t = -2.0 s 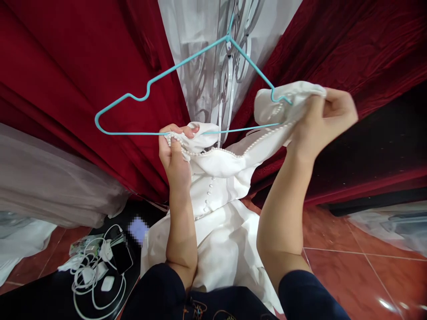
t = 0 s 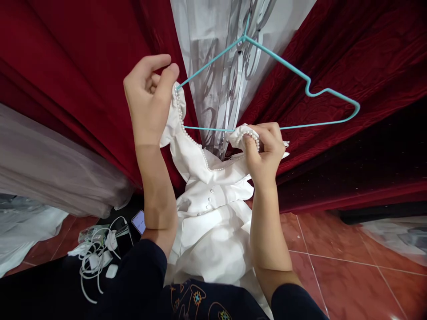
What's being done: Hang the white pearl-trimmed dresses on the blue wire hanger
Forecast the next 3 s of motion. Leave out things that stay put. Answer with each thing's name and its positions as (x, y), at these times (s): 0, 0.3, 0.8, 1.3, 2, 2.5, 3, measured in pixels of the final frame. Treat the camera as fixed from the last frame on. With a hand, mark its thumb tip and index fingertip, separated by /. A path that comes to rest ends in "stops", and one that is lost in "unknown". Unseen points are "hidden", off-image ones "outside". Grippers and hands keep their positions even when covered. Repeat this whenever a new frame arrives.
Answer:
white pearl-trimmed dress: (213, 194) (217, 193) (221, 190) (223, 186) (220, 190) stops
left hand: (161, 85)/(167, 63) (217, 123)/(229, 119) (230, 130)/(243, 133) (231, 132)/(246, 134) stops
right hand: (247, 135)/(241, 129) (248, 133)/(243, 129) (328, 137)/(333, 132) (355, 67)/(356, 66) (361, 78)/(330, 82) (359, 117)/(347, 121) (395, 67)/(413, 95)

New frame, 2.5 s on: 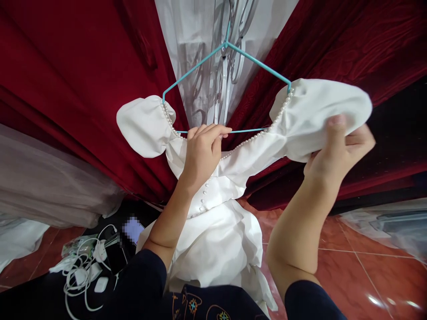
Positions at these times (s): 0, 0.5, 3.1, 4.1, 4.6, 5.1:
white pearl-trimmed dress: (213, 191) (212, 191) (211, 193) (206, 191) (205, 189) (209, 190)
left hand: (217, 136)/(233, 136) (219, 138)/(234, 138) (218, 133)/(233, 131) (183, 124)/(167, 101) (113, 126)/(110, 120) (175, 130)/(184, 131)
right hand: (331, 120)/(321, 124) (357, 77)/(372, 101) (264, 152)/(261, 150) (232, 134)/(229, 130) (227, 132)/(227, 131) (231, 133)/(228, 129)

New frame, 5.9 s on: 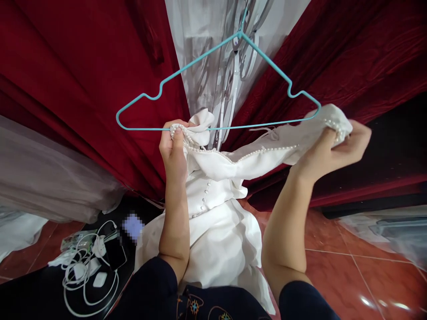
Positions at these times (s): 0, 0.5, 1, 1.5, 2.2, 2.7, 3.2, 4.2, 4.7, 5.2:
white pearl-trimmed dress: (211, 188) (209, 197) (208, 193) (212, 193) (212, 188) (214, 188) (209, 191) (208, 190) (212, 191) (212, 186)
blue wire hanger: (230, 91) (243, 92) (242, 94) (240, 93) (234, 90) (234, 92) (234, 93) (229, 92) (229, 90) (222, 89)
left hand: (180, 126)/(185, 128) (183, 135)/(187, 133) (131, 99)/(127, 87) (217, 128)/(226, 124) (218, 132)/(231, 133) (219, 134)/(231, 135) (218, 136)/(229, 133) (150, 129)/(145, 125) (175, 123)/(181, 125) (166, 119)/(171, 123)
right hand: (333, 127)/(331, 129) (247, 134)/(240, 130) (244, 137)/(239, 133) (244, 138)/(239, 135) (333, 128)/(339, 130) (311, 82)/(309, 72) (227, 136)/(223, 126) (229, 133)/(223, 134) (260, 129)/(273, 113) (332, 84)/(327, 75)

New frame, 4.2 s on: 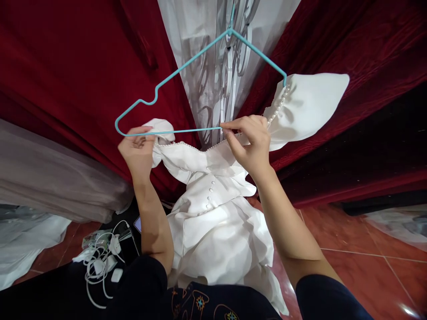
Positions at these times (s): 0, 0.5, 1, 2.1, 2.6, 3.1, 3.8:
blue wire hanger: (224, 89) (223, 87) (215, 86) (239, 85) (239, 87) (236, 87) (236, 84)
left hand: (153, 132)/(147, 128) (173, 124)/(179, 126) (164, 121)/(170, 125) (156, 142)/(158, 140) (147, 99)/(149, 75) (128, 106)/(135, 74) (204, 99)/(211, 81)
right hand: (227, 130)/(222, 131) (258, 124)/(270, 106) (337, 68)/(329, 60) (258, 120)/(252, 126) (255, 122)/(250, 125) stops

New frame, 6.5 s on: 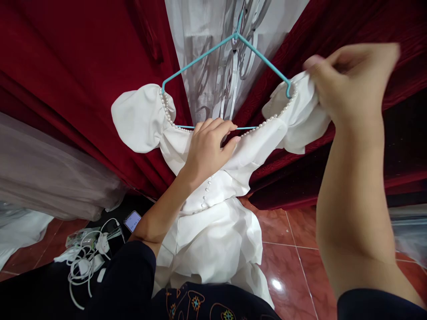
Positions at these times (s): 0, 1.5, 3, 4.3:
left hand: (234, 138)/(235, 134) (208, 138)/(209, 142) (160, 122)/(157, 113) (179, 135)/(172, 137)
right hand: (299, 75)/(308, 86) (222, 147)/(226, 140) (226, 130)/(235, 137) (234, 129)/(234, 125)

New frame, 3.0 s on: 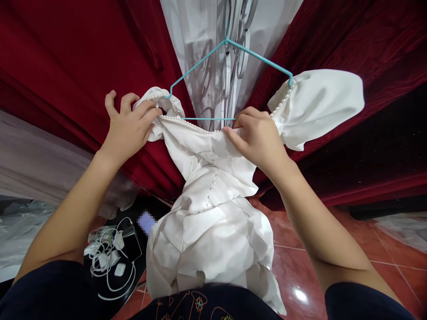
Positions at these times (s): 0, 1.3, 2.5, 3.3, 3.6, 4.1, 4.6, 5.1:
white pearl-trimmed dress: (213, 182) (213, 183) (211, 187) (208, 190) (210, 189) (211, 190) (213, 189) (214, 188)
blue wire hanger: (230, 87) (226, 85) (234, 84) (241, 86) (243, 87) (240, 87) stops
left hand: (163, 125)/(160, 117) (181, 136)/(173, 138) (177, 138)/(180, 142) (170, 172)/(159, 176) (144, 149)/(135, 153) (139, 139)/(140, 142) (196, 180)/(199, 161) (208, 157)/(209, 147)
right hand: (225, 129)/(235, 135) (232, 127)/(232, 123) (277, 145)/(271, 137) (265, 120)/(258, 111) (267, 122)/(260, 113) (266, 123)/(259, 114) (264, 120)/(260, 114) (263, 119)/(259, 115)

